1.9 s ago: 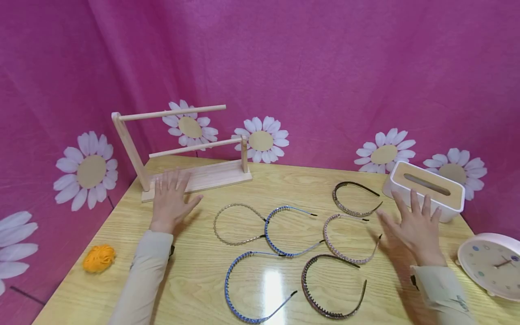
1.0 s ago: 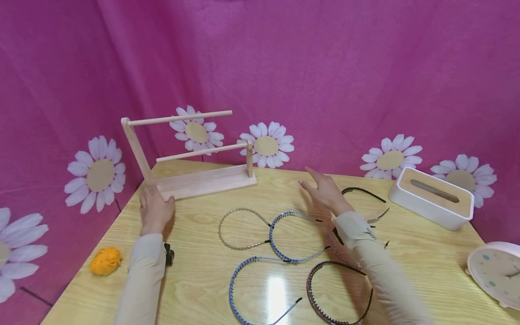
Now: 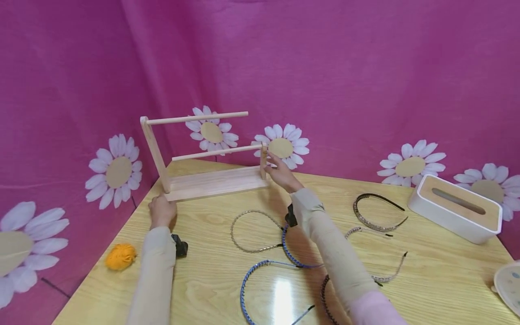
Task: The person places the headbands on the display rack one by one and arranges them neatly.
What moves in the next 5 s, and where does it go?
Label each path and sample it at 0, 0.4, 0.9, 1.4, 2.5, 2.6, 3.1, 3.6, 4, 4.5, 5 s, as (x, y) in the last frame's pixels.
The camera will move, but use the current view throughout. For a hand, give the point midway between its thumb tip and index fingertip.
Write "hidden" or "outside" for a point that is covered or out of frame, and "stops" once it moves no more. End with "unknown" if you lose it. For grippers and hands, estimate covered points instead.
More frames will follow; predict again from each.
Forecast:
wooden two-bar display rack: (207, 154) (209, 155) (219, 157) (245, 160) (288, 171) (289, 171) (290, 171) (293, 171) (299, 172) stops
left hand: (176, 197) (174, 197) (183, 198) (205, 198) (237, 201) (238, 200) (240, 195) (242, 196) (247, 196) stops
right hand: (268, 159) (269, 159) (282, 161) (307, 166) (351, 181) (353, 181) (354, 184) (356, 184) (362, 186) (364, 189) (371, 203)

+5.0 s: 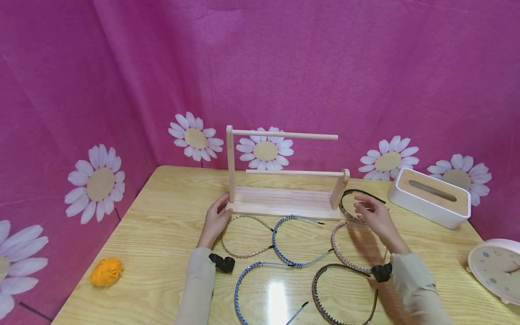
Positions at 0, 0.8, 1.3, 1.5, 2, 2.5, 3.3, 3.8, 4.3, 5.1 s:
black headband with silver beads: (359, 206) (361, 203) (361, 199) (357, 193) (361, 189) (367, 161) (317, 138) (264, 141) (238, 144) (236, 150)
right hand: (354, 198) (350, 215) (352, 207) (357, 201) (364, 183) (371, 158) (323, 134) (270, 137) (242, 138) (260, 164)

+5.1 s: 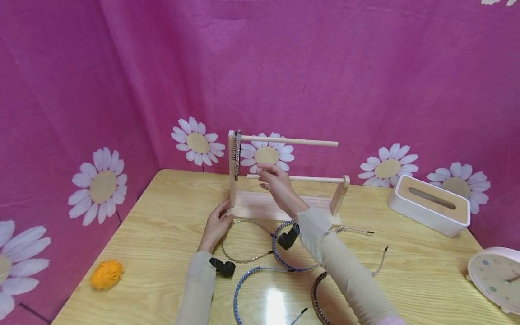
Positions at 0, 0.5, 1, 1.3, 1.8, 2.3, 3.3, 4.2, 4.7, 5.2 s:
pink beaded headband: (361, 250) (361, 250) (361, 250) (361, 250) (354, 247) (357, 239) (378, 215) (362, 152) (326, 144) (292, 143)
right hand: (261, 169) (303, 200) (332, 237) (343, 257) (345, 262) (356, 234) (382, 199) (367, 139) (333, 131) (298, 133)

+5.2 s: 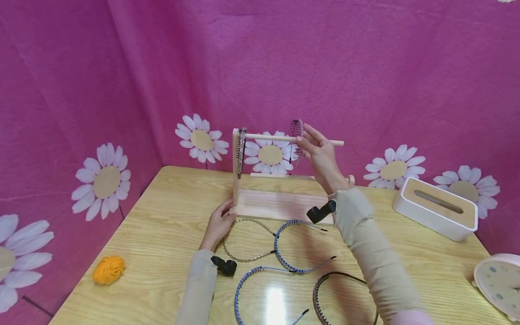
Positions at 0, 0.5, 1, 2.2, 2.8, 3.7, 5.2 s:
pink beaded headband: (297, 143) (260, 145) (250, 142) (248, 154) stops
blue beaded headband: (301, 246) (301, 246) (301, 246) (301, 246) (301, 246) (299, 246) (358, 223)
right hand: (303, 133) (264, 135) (257, 133) (266, 152) (295, 216) (296, 267) (374, 224)

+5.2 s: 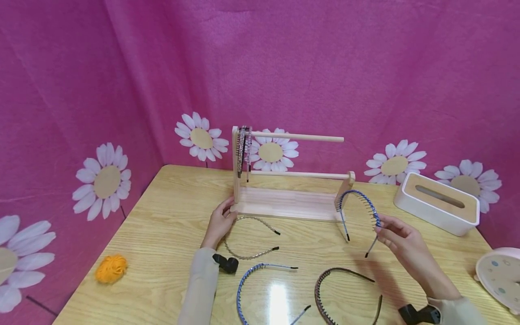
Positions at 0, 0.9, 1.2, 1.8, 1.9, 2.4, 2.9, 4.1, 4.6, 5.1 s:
blue beaded headband: (359, 219) (374, 159) (366, 144) (327, 135) (318, 136) (271, 139) (259, 141) stops
right hand: (374, 220) (384, 164) (374, 150) (334, 138) (324, 139) (275, 144) (260, 146) (268, 163) (298, 206) (324, 271)

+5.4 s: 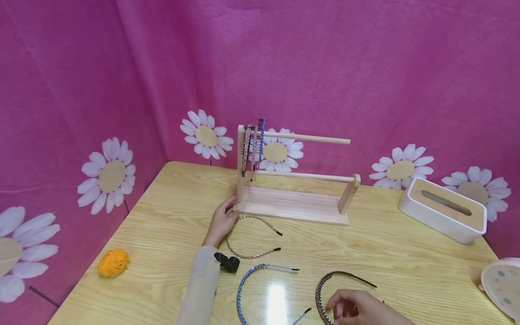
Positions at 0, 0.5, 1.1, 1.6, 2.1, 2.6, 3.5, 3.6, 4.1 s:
dark headband with purple beads: (346, 296) (348, 298) (343, 272) (368, 253) (380, 209) (389, 177) (341, 141) (328, 142) (283, 145)
right hand: (331, 308) (337, 320) (339, 286) (361, 242) unknown

